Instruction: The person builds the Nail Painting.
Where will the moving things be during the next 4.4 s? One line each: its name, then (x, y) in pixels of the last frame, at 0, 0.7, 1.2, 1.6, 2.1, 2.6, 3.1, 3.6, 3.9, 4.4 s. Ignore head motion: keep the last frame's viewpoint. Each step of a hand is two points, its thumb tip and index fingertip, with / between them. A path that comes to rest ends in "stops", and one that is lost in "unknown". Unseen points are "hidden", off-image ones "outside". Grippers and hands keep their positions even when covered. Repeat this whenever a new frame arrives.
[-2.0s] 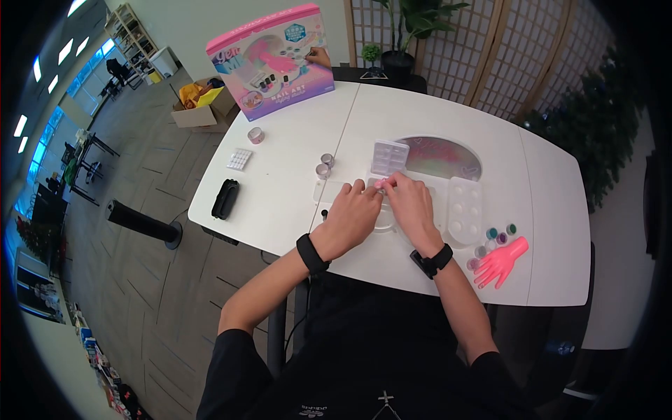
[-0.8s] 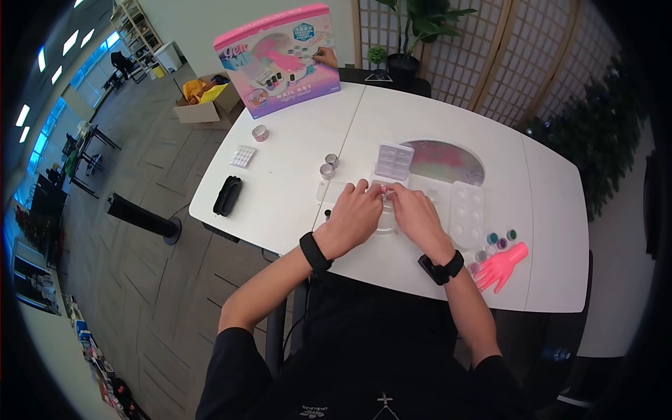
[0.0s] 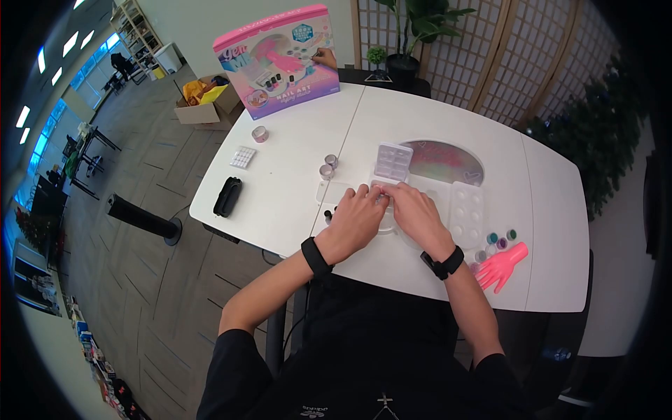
white patterned sticker roll: (326, 172) (325, 172) (325, 172) (358, 202) (399, 279) (404, 266) (400, 272) (399, 276) (400, 277) (406, 283)
left hand: (370, 213)/(380, 198) (323, 184)/(332, 174) (319, 179)/(319, 175) (342, 213)/(343, 207) (372, 290)/(382, 283) (387, 285)/(396, 268) (392, 288)/(392, 278) (394, 291)/(397, 275) (394, 292)/(395, 285) (402, 299)/(399, 284)
right hand: (399, 198)/(384, 188) (398, 201)/(378, 187) (412, 201)/(397, 187) (418, 231)/(404, 227) (409, 271)/(400, 270) (401, 278)/(405, 274) (403, 281)/(403, 273) (396, 288)/(402, 287) (398, 286)/(403, 282) (405, 288)/(414, 291)

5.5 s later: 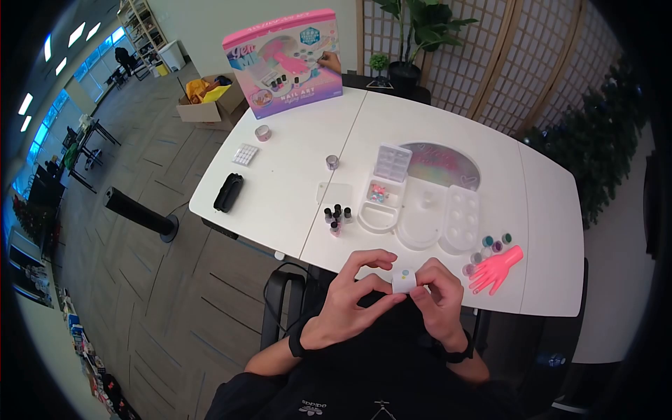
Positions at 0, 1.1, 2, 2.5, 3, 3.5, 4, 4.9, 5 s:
white patterned sticker roll: (404, 280) (405, 280) (399, 257) (401, 261) (398, 262) (400, 252) (396, 209) (392, 203) (391, 202)
left hand: (401, 298)/(390, 291) (395, 294)/(397, 284) (389, 266)/(390, 258) (394, 278)/(395, 263) (394, 276)/(389, 270) (393, 265)/(395, 256) (382, 226)/(381, 211) (384, 246)/(387, 239) (382, 244)/(385, 236)
right hand: (402, 289)/(410, 287) (403, 285)/(408, 280) (404, 263)/(406, 257) (410, 257)/(405, 261) (404, 270)/(400, 265) (405, 260)/(410, 252) (401, 215)/(402, 206) (393, 197)/(395, 197) (392, 196)/(396, 196)

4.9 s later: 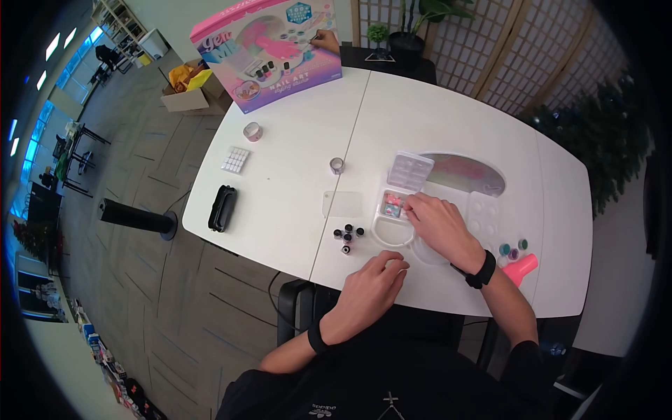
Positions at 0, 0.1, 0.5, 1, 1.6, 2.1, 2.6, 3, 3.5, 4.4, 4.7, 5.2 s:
purple patterned sticker roll: (337, 165) (337, 165) (337, 165) (337, 165) (335, 165) (372, 228) (422, 312) (421, 319) (421, 317) (428, 313) stops
left hand: (402, 274)/(405, 266) (400, 274)/(404, 266) (357, 236)/(365, 228) (322, 183)/(327, 177) (327, 173)/(331, 168) (369, 245)/(361, 243) (420, 331)/(409, 327) (419, 336)/(412, 327) (415, 330)/(417, 329) (418, 327)/(425, 316) stops
right hand: (410, 211)/(412, 209) (409, 210)/(412, 208) (419, 212)/(415, 207) (420, 212)/(414, 205) (432, 208)/(426, 200) (433, 280)/(432, 265) (426, 329)/(425, 317) (429, 328)/(429, 324) (426, 331)/(428, 316) (427, 324)/(433, 321) (429, 323)/(432, 312) (432, 326)/(434, 322)

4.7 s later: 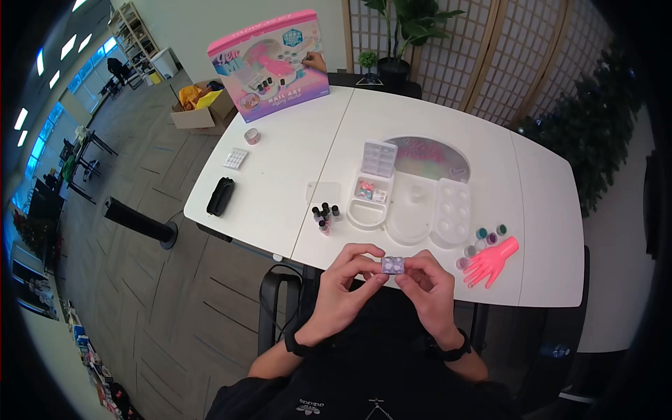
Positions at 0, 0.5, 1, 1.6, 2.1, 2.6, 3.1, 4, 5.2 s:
purple patterned sticker roll: (393, 266) (394, 269) (392, 267) (393, 267) (393, 272) (395, 276) (392, 277) (394, 273) (386, 185)
left hand: (384, 278)/(388, 269) (387, 281)/(388, 271) (384, 277)/(390, 268) (385, 275)/(389, 269) (385, 283)/(384, 279) (388, 284)/(387, 279) (387, 283)/(383, 278) (389, 281)/(387, 276) (375, 226)/(375, 202)
right hand: (394, 276)/(396, 265) (397, 278)/(399, 274) (392, 276)/(397, 271) (395, 277)/(398, 275) (398, 275)/(397, 279) (404, 269)/(398, 280) (401, 275)/(397, 283) (397, 274)/(398, 279) (388, 193)/(389, 181)

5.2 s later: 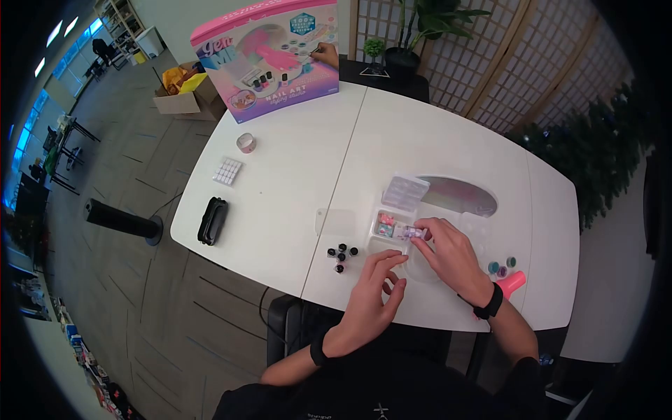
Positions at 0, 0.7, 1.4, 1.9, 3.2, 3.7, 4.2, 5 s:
purple patterned sticker roll: (416, 232) (399, 224) (399, 223) (399, 222) hidden hidden hidden hidden
clear plastic lid: (336, 222) (336, 222) (336, 222) (339, 221) (395, 224) stops
left hand: (402, 282)/(406, 257) (401, 297)/(410, 284) (318, 237)/(322, 212) (325, 237)/(328, 205) (379, 240)/(391, 206) (380, 235)/(392, 202) (367, 231)/(373, 210) (320, 250)/(320, 238)
right hand: (416, 240)/(419, 228) (408, 231)/(411, 226) (402, 241)/(409, 230) (409, 237)/(410, 229) (411, 242)/(417, 216) (410, 246)/(415, 218) (415, 256)/(422, 223) (416, 306)/(421, 283)

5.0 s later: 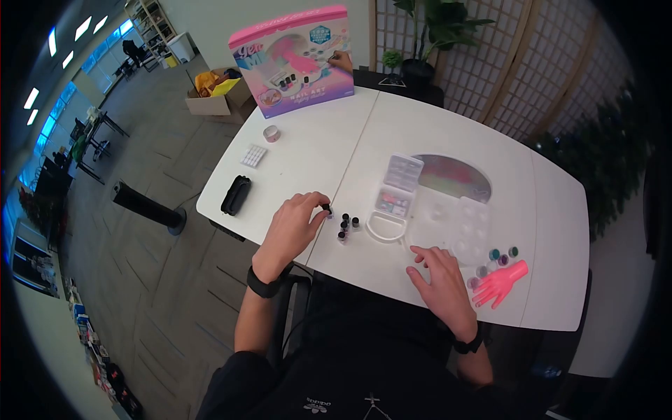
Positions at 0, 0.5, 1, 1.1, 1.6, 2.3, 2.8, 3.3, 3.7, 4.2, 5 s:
pale purple nail polish bottle: (328, 210) (384, 218) (381, 218) (381, 218) (381, 218) (381, 218) (381, 218) (381, 218) (381, 218) hidden hidden
dark pink nail polish bottle: (343, 226) hidden hidden hidden (344, 230) (356, 244) (395, 269) (402, 264) (394, 249) (396, 242) (393, 222)
light pink nail polish bottle: (341, 237) (341, 237) (341, 237) (341, 237) (340, 236) (351, 249) (403, 261) (409, 257) (423, 250) (425, 257) (386, 265)
left hand: (325, 212)/(325, 202) (380, 223)/(382, 212) (356, 213)/(359, 197) (345, 222)/(344, 206) (347, 238)/(342, 224) (354, 247)/(352, 234) (397, 261)/(395, 248) (405, 258)/(402, 245) (394, 240)/(386, 237) (398, 236)/(390, 230) (392, 228)/(390, 216)
right hand: (409, 271)/(414, 250) (411, 272)/(414, 255) (408, 271)/(410, 256) (408, 272)/(410, 257) (397, 280)/(397, 266) (397, 283)/(398, 268) (392, 283)/(412, 247) (398, 278)/(418, 249) (423, 265)/(419, 251) (421, 268)/(419, 258) (389, 271)/(391, 263)

